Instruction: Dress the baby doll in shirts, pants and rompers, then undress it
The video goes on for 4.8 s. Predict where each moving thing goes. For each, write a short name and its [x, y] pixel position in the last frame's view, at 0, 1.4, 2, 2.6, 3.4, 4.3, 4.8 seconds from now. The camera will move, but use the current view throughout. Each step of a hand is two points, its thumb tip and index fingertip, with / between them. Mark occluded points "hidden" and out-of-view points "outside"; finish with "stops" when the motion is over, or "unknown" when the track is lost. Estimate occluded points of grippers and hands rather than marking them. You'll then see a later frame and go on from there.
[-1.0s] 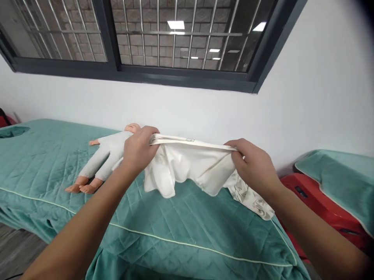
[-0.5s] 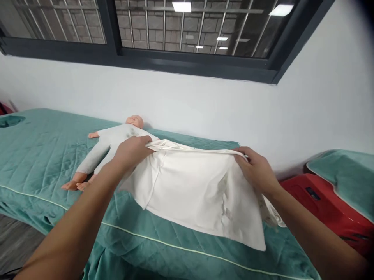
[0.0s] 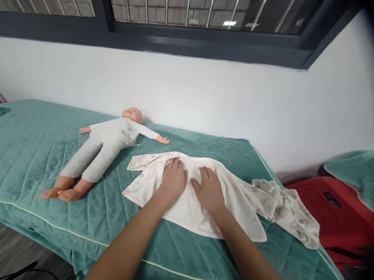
white patterned baby shirt: [192, 194] [191, 168] stops
left hand: [185, 170]/[182, 163] [182, 150]/[176, 143] [180, 149]/[173, 141] [181, 152]/[174, 145] [186, 171]/[181, 161] [179, 175]/[176, 182] [141, 158]/[140, 149]
right hand: [194, 178]/[199, 168] [199, 154]/[206, 148] [198, 154]/[205, 147] [198, 154]/[204, 149] [198, 177]/[202, 166] [204, 193]/[208, 202] [168, 147]/[163, 139]

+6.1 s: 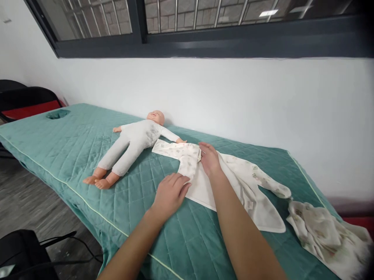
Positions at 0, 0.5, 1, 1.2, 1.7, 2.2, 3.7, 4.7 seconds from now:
white patterned baby shirt: [225, 180] [229, 183] [232, 182] [231, 183] [206, 183] [205, 184] [208, 185] hidden
left hand: [186, 181]/[186, 179] [180, 196]/[194, 187] [191, 190]/[189, 187] [194, 188]/[191, 189] [164, 169]/[163, 165] [179, 181]/[186, 177] [184, 186]/[188, 185] [182, 184]/[185, 182]
right hand: [202, 146]/[202, 144] [200, 151]/[205, 147] [206, 150]/[207, 147] [205, 156]/[206, 151] [201, 146]/[200, 144] [194, 157]/[190, 152] [202, 162]/[208, 154] unknown

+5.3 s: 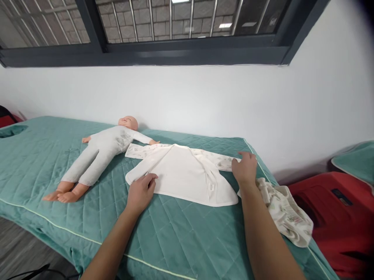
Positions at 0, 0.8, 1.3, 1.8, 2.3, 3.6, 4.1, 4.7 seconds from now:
left hand: [152, 180]/[157, 178] [156, 181]/[161, 177] [175, 155]/[175, 147] [171, 153]/[173, 150] [169, 152]/[170, 142] [169, 151]/[168, 142] [169, 151]/[170, 150] [174, 155]/[175, 151]
right hand: [235, 158]/[237, 152] [194, 164]/[196, 153] [195, 164]/[197, 153] [194, 159]/[190, 155] [192, 155]/[195, 146] [191, 154]/[197, 145] [191, 154]/[192, 148] [178, 159]/[179, 152]

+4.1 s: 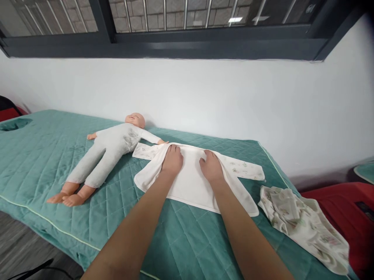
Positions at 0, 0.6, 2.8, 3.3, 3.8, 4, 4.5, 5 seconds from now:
white patterned baby shirt: [192, 177] [191, 178] [191, 178] [191, 178] [191, 178] [191, 178] [174, 181] [175, 181]
baby doll with white cloth body: [117, 141] [117, 141] [117, 138] [134, 125] [207, 164] [204, 162] [206, 164] [208, 165]
left hand: [180, 153]/[180, 152] [185, 158]/[184, 153] [90, 132]/[101, 139] [96, 125]/[113, 129] [185, 165]/[190, 160] [186, 164]/[191, 161] [173, 159]/[171, 152] [164, 155]/[165, 154]
right hand: [204, 158]/[204, 151] [189, 162]/[189, 154] [121, 115]/[135, 118] [134, 95]/[150, 103] [207, 133]/[213, 135] [208, 137]/[215, 136] unknown

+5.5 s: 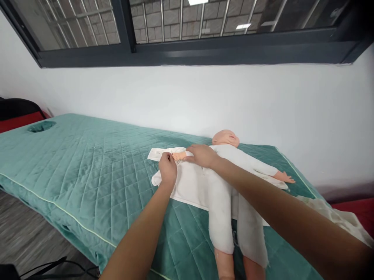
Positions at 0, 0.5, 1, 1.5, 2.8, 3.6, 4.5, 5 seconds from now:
white patterned baby shirt: [192, 183] [189, 185] [189, 180] [189, 181] [242, 188] [191, 165] [194, 180] [188, 161]
baby doll with white cloth body: [231, 171] [230, 171] [229, 172] [227, 171] [207, 170] [207, 175] [207, 175] [200, 170]
left hand: [170, 155]/[173, 156] [183, 158]/[185, 160] [178, 156]/[174, 155] [178, 157]/[170, 156] [206, 152]/[205, 153] [196, 190]/[196, 180] [218, 150]/[216, 146] [249, 169]/[247, 166]
right hand: [184, 157]/[187, 152] [185, 156]/[186, 153] [249, 159]/[249, 163] [248, 160]/[250, 165] [222, 161]/[220, 162] [224, 162]/[220, 163] [225, 162]/[220, 163] unknown

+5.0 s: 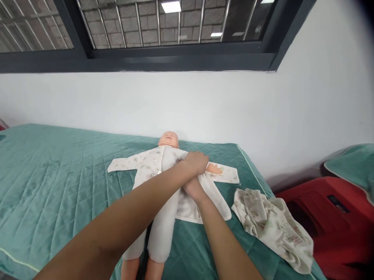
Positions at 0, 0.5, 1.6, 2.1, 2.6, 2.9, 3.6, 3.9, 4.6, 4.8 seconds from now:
white patterned baby shirt: [150, 165] [192, 205] hidden [201, 178] [182, 176] [162, 173] [160, 176] [154, 176] stops
left hand: [204, 167]/[205, 164] [205, 163]/[208, 163] [201, 169]/[199, 163] [196, 169]/[197, 164] [179, 152]/[175, 152] [172, 148]/[173, 145] [146, 157]/[150, 152] [121, 205]/[128, 195] [130, 206]/[135, 201] [131, 203]/[136, 199]

